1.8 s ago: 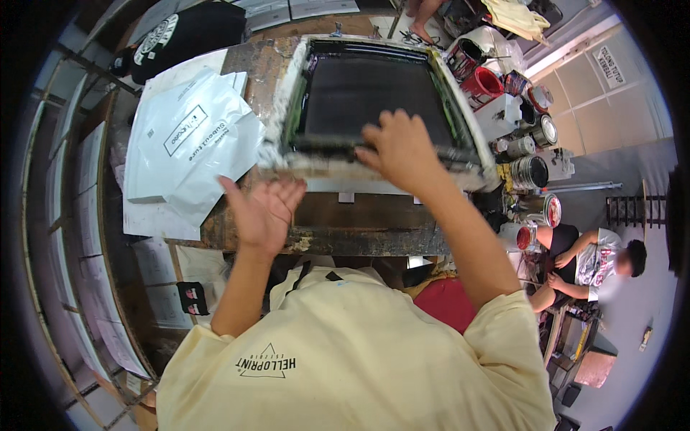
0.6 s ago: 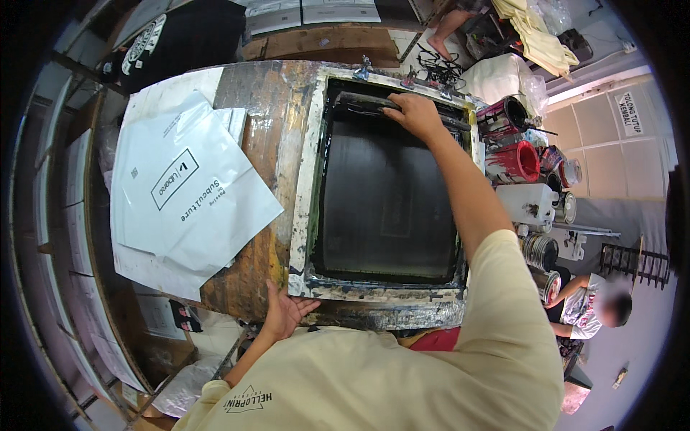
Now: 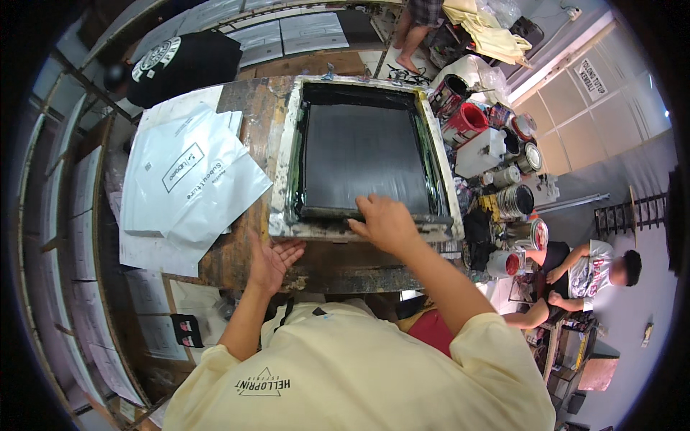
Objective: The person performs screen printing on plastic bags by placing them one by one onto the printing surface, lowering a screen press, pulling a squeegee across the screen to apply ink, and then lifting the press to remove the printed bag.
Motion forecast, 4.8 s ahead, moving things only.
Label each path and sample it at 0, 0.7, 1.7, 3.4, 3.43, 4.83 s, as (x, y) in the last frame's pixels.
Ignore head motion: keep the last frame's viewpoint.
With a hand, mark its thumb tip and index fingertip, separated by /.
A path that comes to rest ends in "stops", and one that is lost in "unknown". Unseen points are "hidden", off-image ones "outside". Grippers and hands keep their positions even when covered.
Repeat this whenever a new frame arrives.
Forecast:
black squeegee: (375, 217) (407, 49) (399, 54) (361, 168) (360, 157) (402, 117)
wooden screen printing frame: (364, 157) (378, 77) (371, 79) (360, 166) (361, 167) (373, 126)
white plastic mailer bag: hidden (369, 172) (319, 189) (224, 148) stops
left hand: (244, 228)/(287, 230) (337, 253)/(306, 224) (214, 198)/(216, 186) (261, 238)/(295, 248) (261, 238)/(295, 249) (316, 212)/(296, 185)
right hand: (352, 219)/(365, 207) (375, 42)/(395, 30) (369, 49)/(393, 50) (347, 180)/(346, 161) (347, 170)/(345, 152) (355, 108)/(376, 99)

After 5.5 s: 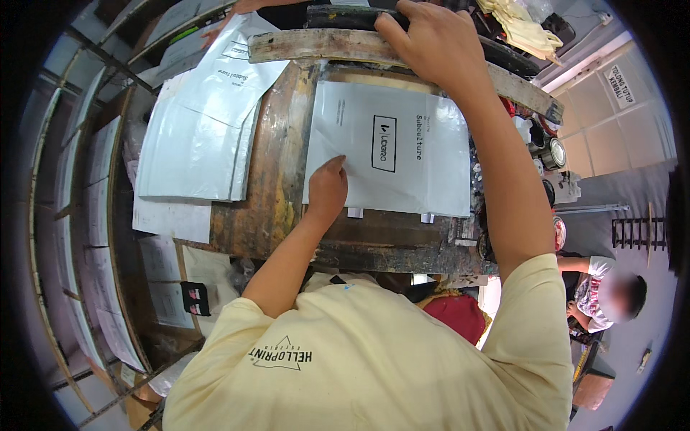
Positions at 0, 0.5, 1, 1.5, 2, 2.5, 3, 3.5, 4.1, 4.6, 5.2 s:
black squeegee: (429, 32) (424, 22) (398, 37) (398, 182) (382, 187) (387, 82) (392, 166) (426, 91) (423, 31) (428, 43) (406, 30)
wooden screen printing frame: (408, 54) (392, 45) (361, 55) (382, 128) (381, 145) (382, 138) (383, 134) (400, 94) (392, 55) (397, 67) (357, 53)
white plastic mailer bag: (390, 149) (338, 150) (227, 139) (232, 120) stops
white plastic mailer bag: hidden (382, 166) (382, 166) (382, 166) (382, 166) (382, 166) (382, 166) (382, 166) (388, 156) (387, 145) (244, 158)
left hand: (343, 170)/(340, 157) (236, 161)/(237, 151) (152, 157)/(152, 154) (254, 196)/(308, 198) (278, 206)/(311, 216) (278, 209)/(314, 220) (270, 204)/(312, 213) (331, 203)/(316, 173) (354, 225)/(323, 195) (309, 166)/(304, 149) (162, 152)/(165, 134)
right hand: (388, 15)/(414, 26) (394, 17)/(416, 20) (410, 33)/(422, 25) (375, 185)/(386, 172) (366, 198)/(366, 176) (373, 81)/(381, 79) (369, 166)/(380, 156) (382, 90)/(405, 81) (395, 27)/(415, 16) (392, 37)/(416, 35) (408, 32)/(424, 23)

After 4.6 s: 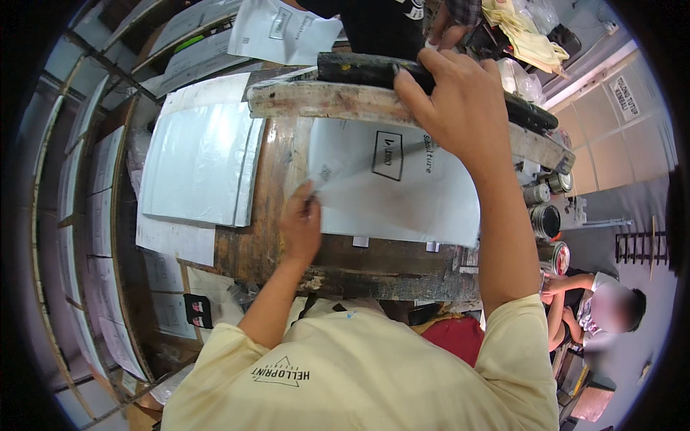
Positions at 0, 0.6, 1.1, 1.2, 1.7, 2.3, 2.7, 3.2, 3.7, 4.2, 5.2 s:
black squeegee: (444, 82) (420, 66) (436, 69) (446, 82) (390, 240) (394, 117) (395, 125) (413, 195) (445, 78) (448, 71) (490, 88)
wooden screen printing frame: (410, 108) (367, 89) (406, 97) (421, 111) (390, 167) (387, 164) (389, 165) (402, 154) (412, 101) (419, 94) (443, 97)
white plastic mailer bag: (394, 175) (249, 178) (236, 160) stops
white plastic mailer bag: hidden (390, 181) (390, 181) (390, 181) (390, 181) (390, 181) (390, 181) (390, 181) (394, 177) (401, 173) (238, 173)
left hand: (314, 197)/(309, 179) (165, 170)/(168, 152) (368, 255)/(365, 220) (369, 245)/(355, 204) (273, 229)/(314, 238) (280, 232)/(316, 244) (280, 236)/(309, 242) (244, 212)/(298, 205) (361, 255)/(330, 222) (340, 196)/(335, 175) (201, 146)/(197, 138)
right hand: (405, 76)/(431, 71) (424, 70)/(441, 58) (404, 51)/(436, 63) (405, 66)/(434, 69) (370, 248)/(377, 234) (376, 122)/(381, 112) (378, 131)/(386, 123) (381, 196)/(401, 179) (411, 74)/(431, 63) (404, 64)/(428, 57) (400, 33)/(435, 50)

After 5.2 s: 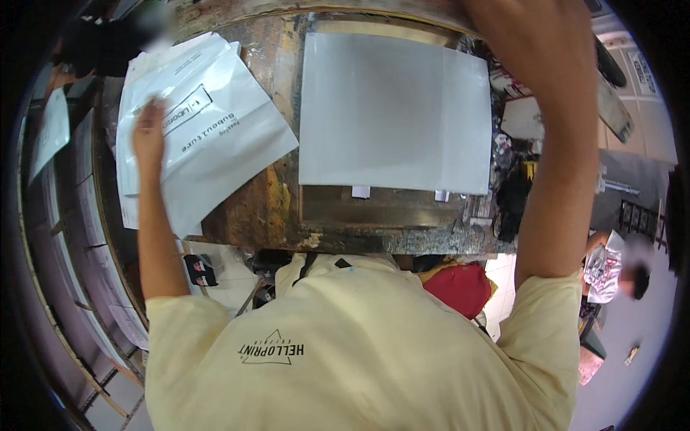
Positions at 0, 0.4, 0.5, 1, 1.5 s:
black squeegee: (561, 27) (413, 159) (403, 176) (388, 120) (393, 30)
wooden screen printing frame: (485, 22) (405, 107) (403, 106) (385, 100) (386, 97)
white plastic mailer bag: (210, 129) (204, 109) stops
left hand: (159, 114)/(154, 106) (220, 179)/(291, 164) (244, 185)/(302, 179) (267, 187)/(310, 191) (269, 192)/(313, 195)
right hand: outside (384, 154)/(398, 130) (378, 175)/(388, 157) (369, 133)/(370, 112) (372, 35)/(379, 27)

